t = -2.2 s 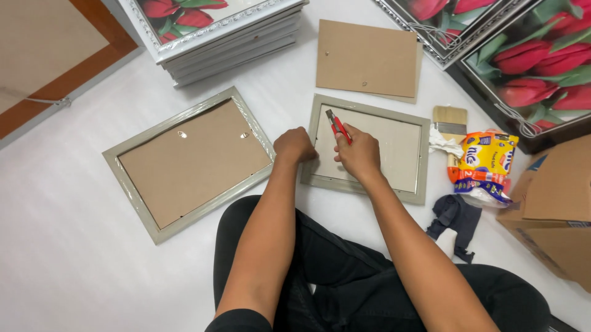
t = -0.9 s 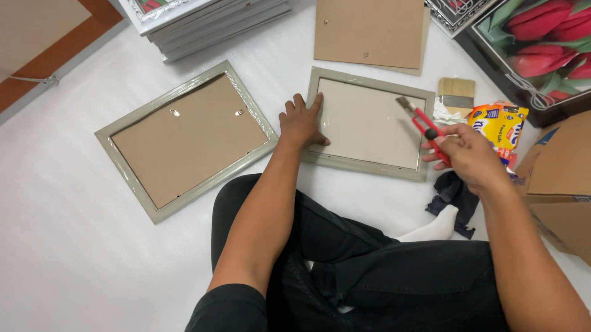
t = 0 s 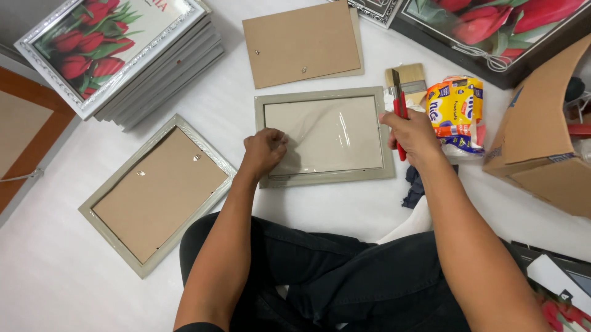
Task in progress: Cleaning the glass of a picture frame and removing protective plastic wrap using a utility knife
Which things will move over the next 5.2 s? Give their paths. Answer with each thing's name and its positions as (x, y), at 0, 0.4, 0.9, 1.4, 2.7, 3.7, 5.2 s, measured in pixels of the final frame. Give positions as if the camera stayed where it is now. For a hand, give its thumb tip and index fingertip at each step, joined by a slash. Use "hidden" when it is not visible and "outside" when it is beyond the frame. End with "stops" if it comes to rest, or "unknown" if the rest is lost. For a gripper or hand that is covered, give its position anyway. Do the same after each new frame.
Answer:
red utility knife: (400, 113) (410, 149) (410, 182) (405, 148) hidden (400, 156) (400, 156)
clear plastic wrap: (321, 136) (334, 188) (329, 184) (340, 203) stops
cream paper sheet: (323, 136) (323, 136) (323, 136) (323, 136) (323, 136) (323, 136) (306, 116)
left hand: (284, 148)/(285, 144) (288, 176)/(288, 191) (295, 169)/(285, 184) (257, 150)/(249, 151) (301, 166)/(274, 129) (299, 168)/(273, 132) (262, 124)/(264, 117)
right hand: (384, 116)/(390, 123) (375, 127)/(374, 119) (367, 141)/(366, 142) (391, 143)/(393, 137) (388, 141)/(400, 131) (357, 152)/(378, 148) (370, 132)/(379, 138)

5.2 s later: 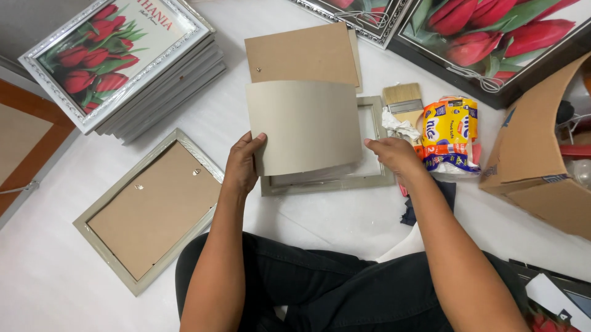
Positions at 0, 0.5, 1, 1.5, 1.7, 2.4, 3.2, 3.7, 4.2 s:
cream paper sheet: (305, 127) (308, 117) (353, 66) (322, 59) stops
crumpled white tissue: (400, 126) (400, 126) (400, 126) (400, 126) (400, 126) (401, 120) (363, 131) (332, 141) (331, 138)
left hand: (262, 135)/(264, 127) (251, 124)/(253, 116) (272, 123)/(262, 112) (282, 130)/(269, 123) (282, 143)/(268, 132) (282, 144)/(269, 136) (329, 136)/(313, 117) (327, 149)/(328, 141) (321, 137)/(320, 142)
right hand: (367, 143)/(377, 148) (374, 142)/(376, 135) (411, 107)/(412, 99) (409, 116)/(408, 112) (415, 129)/(415, 126) (410, 144)/(404, 132) (373, 136)/(376, 113) (352, 140)/(364, 128) (349, 146)/(353, 135)

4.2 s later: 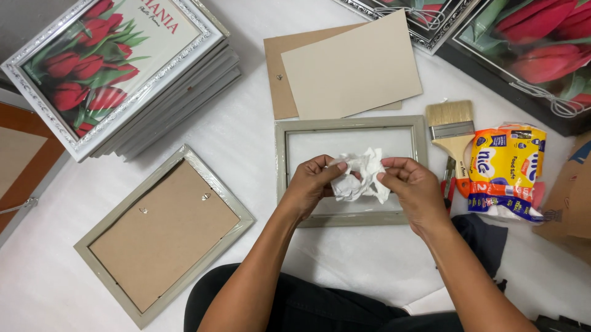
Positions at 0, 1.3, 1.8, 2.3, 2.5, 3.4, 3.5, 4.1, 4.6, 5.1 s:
crumpled white tissue: (360, 177) (355, 168) (364, 183) (363, 170) (361, 169) (362, 173) (361, 173) (411, 157) (329, 160) (422, 121)
gray-green picture frame with glass: (352, 166) (352, 166) (352, 166) (352, 166) (352, 166) (352, 166) (352, 166) (360, 161) (371, 157) (374, 161)
left hand: (345, 166)/(342, 169) (363, 172)/(357, 170) (357, 182)/(356, 161) (357, 181)/(355, 170) (359, 176)/(347, 151) (365, 177)/(356, 151) (366, 178)/(343, 148) (310, 155)/(296, 131) (309, 148)/(296, 134) (309, 155)/(298, 137)
right hand: (377, 176)/(382, 161) (360, 180)/(363, 181) (370, 179)/(369, 164) (368, 173)/(372, 168) (363, 178)/(369, 174) (367, 178)/(369, 164) (366, 181)/(368, 159) (417, 167)/(419, 159) (344, 168)/(340, 162) (428, 133)/(427, 126)

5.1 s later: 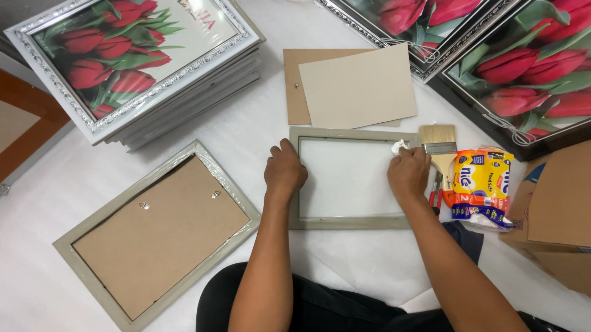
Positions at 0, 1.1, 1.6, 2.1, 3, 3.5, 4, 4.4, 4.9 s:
crumpled white tissue: (400, 147) (397, 144) (354, 141) (303, 139) (357, 148) (317, 148) (406, 158) (317, 160) (375, 165)
left hand: (298, 169)/(287, 151) (295, 171)/(285, 144) (293, 168)/(284, 143) (295, 161)/(283, 142) (291, 156)/(282, 143) (294, 162)/(281, 143) (294, 158)/(282, 144) (293, 158)/(282, 142) (291, 162)/(281, 142)
right hand: (399, 158)/(398, 151) (395, 150)/(396, 148) (354, 147)/(353, 142) (303, 150)/(301, 145) (356, 156)/(355, 153) (315, 158)/(314, 154) (404, 164)/(403, 162) (315, 170)/(312, 165) (376, 173)/(374, 170)

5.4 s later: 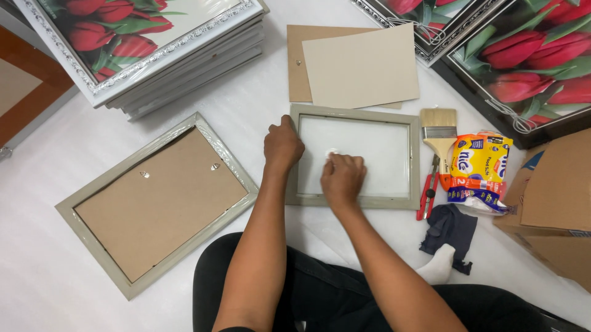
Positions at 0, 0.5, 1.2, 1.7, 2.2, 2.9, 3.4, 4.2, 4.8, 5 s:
crumpled white tissue: (331, 154) (366, 157) (298, 170) (406, 173) (314, 177) (411, 176) (396, 174) (350, 170) (369, 171) (363, 173)
gray-green picture frame with glass: (354, 157) (353, 158) (352, 157) (352, 158) (354, 158) (358, 160) (373, 153) stops
left hand: (294, 141)/(287, 124) (295, 142)/(286, 123) (294, 143)/(286, 124) (294, 143)/(286, 123) (294, 144)/(289, 126) (297, 143)/(289, 123) (342, 155)/(347, 142) (342, 183)/(345, 177) (371, 173)/(365, 168) (361, 172)/(358, 170)
right hand: (330, 163)/(328, 159) (366, 166)/(364, 162) (300, 178)/(295, 178) (406, 180)/(407, 180) (315, 185)/(314, 183) (413, 182)/(412, 180) (400, 174)/(398, 168) (417, 152)/(412, 146) (446, 129)/(438, 127) (456, 126)/(447, 124)

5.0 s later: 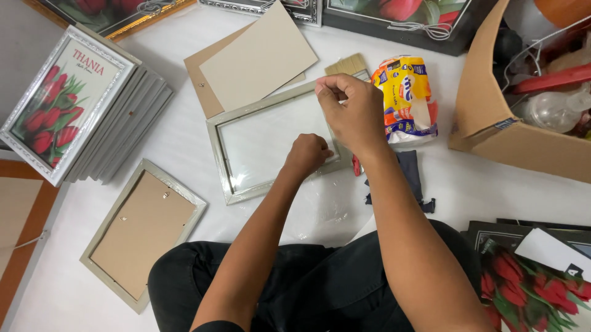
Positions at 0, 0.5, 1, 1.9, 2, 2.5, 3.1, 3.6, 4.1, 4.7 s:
crumpled white tissue: (331, 154) (325, 154) (305, 162) (268, 176) (262, 175) hidden hidden hidden hidden hidden
gray-green picture frame with glass: (277, 142) (277, 142) (277, 142) (280, 141) (280, 141) (284, 143) (285, 150) (296, 148) (301, 144) (297, 149)
left hand: (326, 154)/(325, 153) (323, 155)/(322, 151) (303, 162)/(302, 159) (269, 178)/(264, 176) (261, 178)/(258, 175) (247, 185)/(245, 180) (336, 159)/(335, 155) (310, 163)/(310, 157) (269, 168)/(269, 164) (340, 144)/(341, 141)
right hand: (319, 89)/(318, 88) (321, 84)/(318, 84) (321, 93)/(317, 92) (325, 163)/(327, 162) (324, 163)/(328, 165) (326, 167)/(330, 167) (336, 151)/(346, 155) (353, 146)/(355, 138) (350, 165)/(350, 158) (349, 176)/(350, 167)

